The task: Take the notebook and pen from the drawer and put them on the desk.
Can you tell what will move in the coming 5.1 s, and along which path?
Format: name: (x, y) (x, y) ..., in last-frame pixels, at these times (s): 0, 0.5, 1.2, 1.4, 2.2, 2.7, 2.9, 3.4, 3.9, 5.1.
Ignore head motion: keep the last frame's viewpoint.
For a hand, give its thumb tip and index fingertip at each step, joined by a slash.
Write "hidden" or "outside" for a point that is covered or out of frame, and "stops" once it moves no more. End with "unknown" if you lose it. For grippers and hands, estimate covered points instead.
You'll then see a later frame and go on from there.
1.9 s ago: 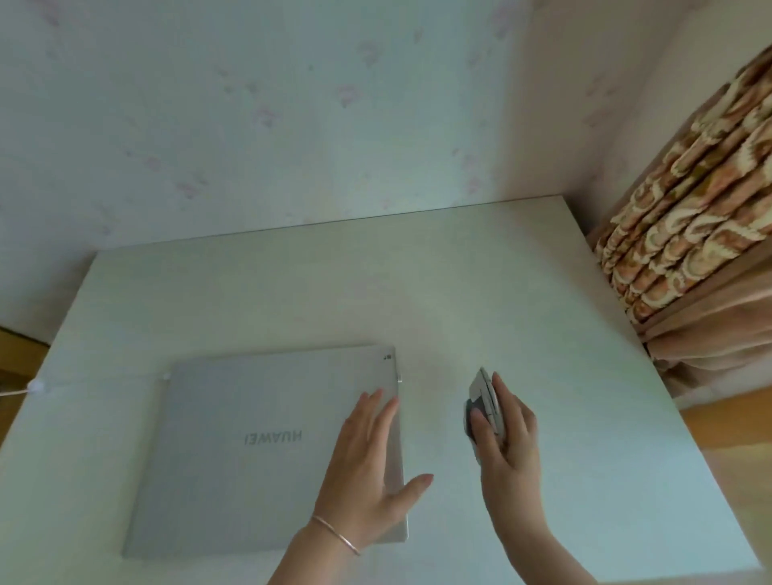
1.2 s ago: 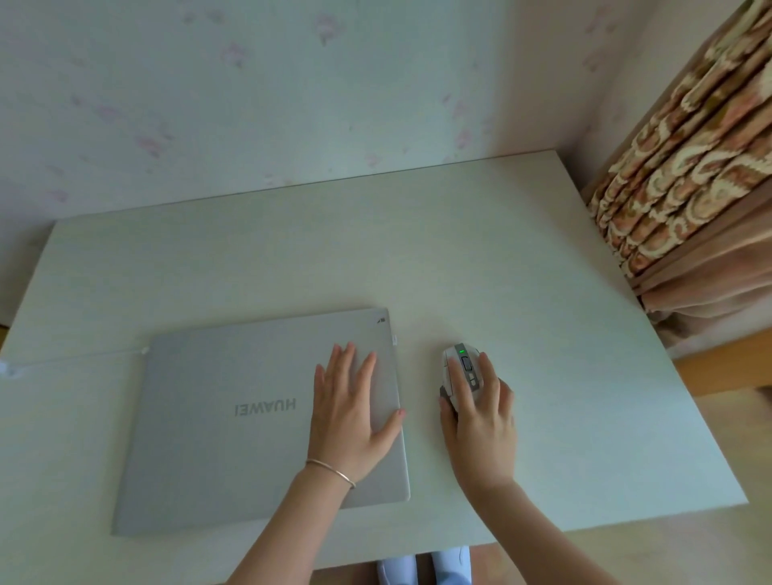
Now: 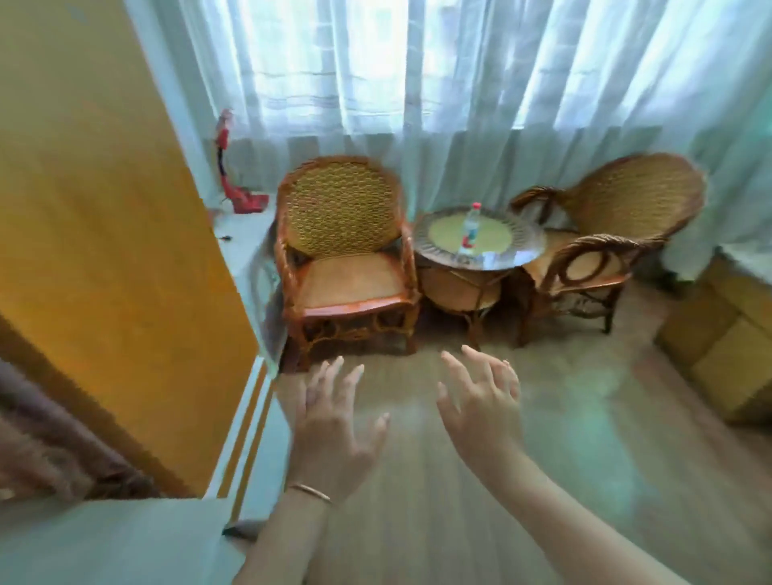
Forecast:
light wooden drawer: hidden (757, 301) (757, 301) (757, 301) (757, 301) (748, 305) (738, 306) (728, 303) stops
brown notebook: hidden hidden hidden hidden hidden hidden (743, 264) (743, 264) (743, 264) (737, 281)
left hand: (386, 412)/(361, 369) (691, 314)/(675, 281) (733, 235)/(731, 220) (741, 232)/(740, 220) (737, 283)/(733, 282) (736, 275)/(736, 277) (732, 272)/(734, 273) (713, 276)/(715, 276) (723, 278)/(722, 276) (721, 281)/(716, 278)
right hand: (448, 389)/(451, 361) (743, 323)/(757, 308) outside outside (763, 318)/(749, 313) (751, 325)/(746, 315) (734, 323)/(728, 316) (725, 315)/(712, 311) (747, 296)/(750, 302) (755, 299)/(750, 296)

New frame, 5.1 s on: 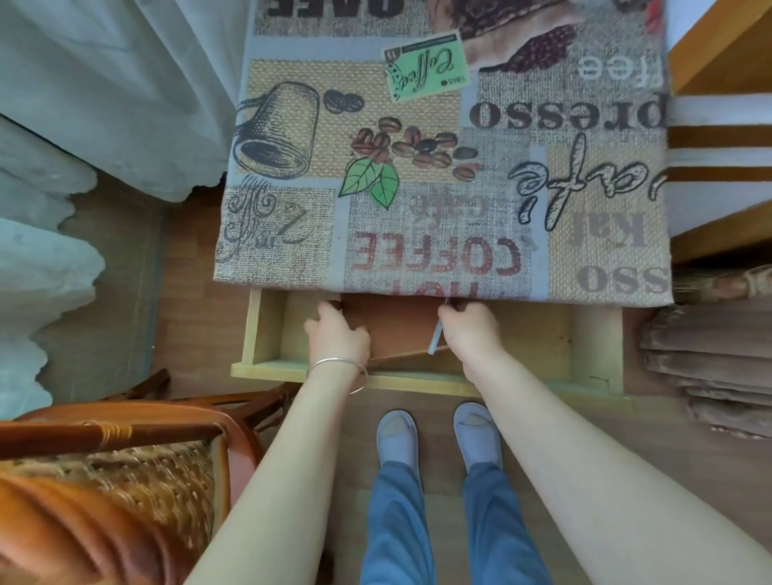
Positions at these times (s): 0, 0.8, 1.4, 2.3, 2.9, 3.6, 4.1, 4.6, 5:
light wooden drawer: (434, 358) (434, 358) (434, 358) (434, 358) (432, 332) hidden hidden hidden hidden
brown notebook: (390, 326) (438, 284) (440, 168) (437, 173) (437, 173) (437, 173) (437, 173) (439, 179) (487, 153)
silver pen: (438, 332) (518, 271) (462, 207) (461, 215) (461, 215) (461, 215) (459, 179) (484, 148) (553, 130)
left hand: (359, 328)/(335, 315) (361, 306)/(368, 288) (395, 218)/(387, 169) (431, 418)/(404, 292) (370, 352)/(398, 260) (419, 299)/(383, 224) (423, 201)/(407, 148) (427, 186)/(422, 154) (476, 136)/(513, 93)
right hand: (444, 305)/(444, 325) (563, 312)/(575, 334) (480, 228)/(487, 230) (465, 411)/(520, 294) (509, 380)/(543, 264) (495, 264)/(521, 222) (477, 217)/(464, 195) (461, 196)/(475, 149) (520, 177)/(547, 127)

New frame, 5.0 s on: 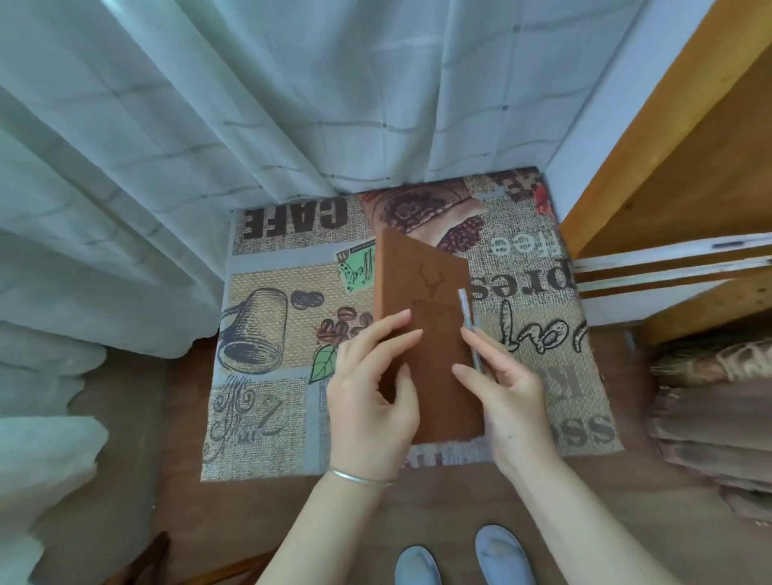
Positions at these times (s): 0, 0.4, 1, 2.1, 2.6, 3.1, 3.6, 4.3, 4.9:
brown notebook: (425, 341) outside hidden hidden hidden hidden hidden hidden hidden

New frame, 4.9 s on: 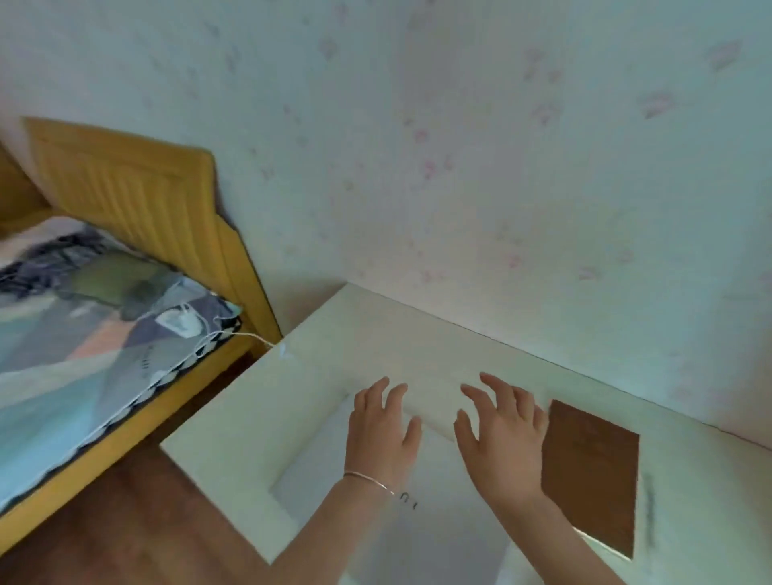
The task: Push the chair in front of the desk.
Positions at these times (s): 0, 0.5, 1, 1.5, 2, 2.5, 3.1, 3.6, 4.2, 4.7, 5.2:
left hand: (414, 411)/(404, 378) outside unknown
right hand: (462, 420)/(466, 398) outside unknown

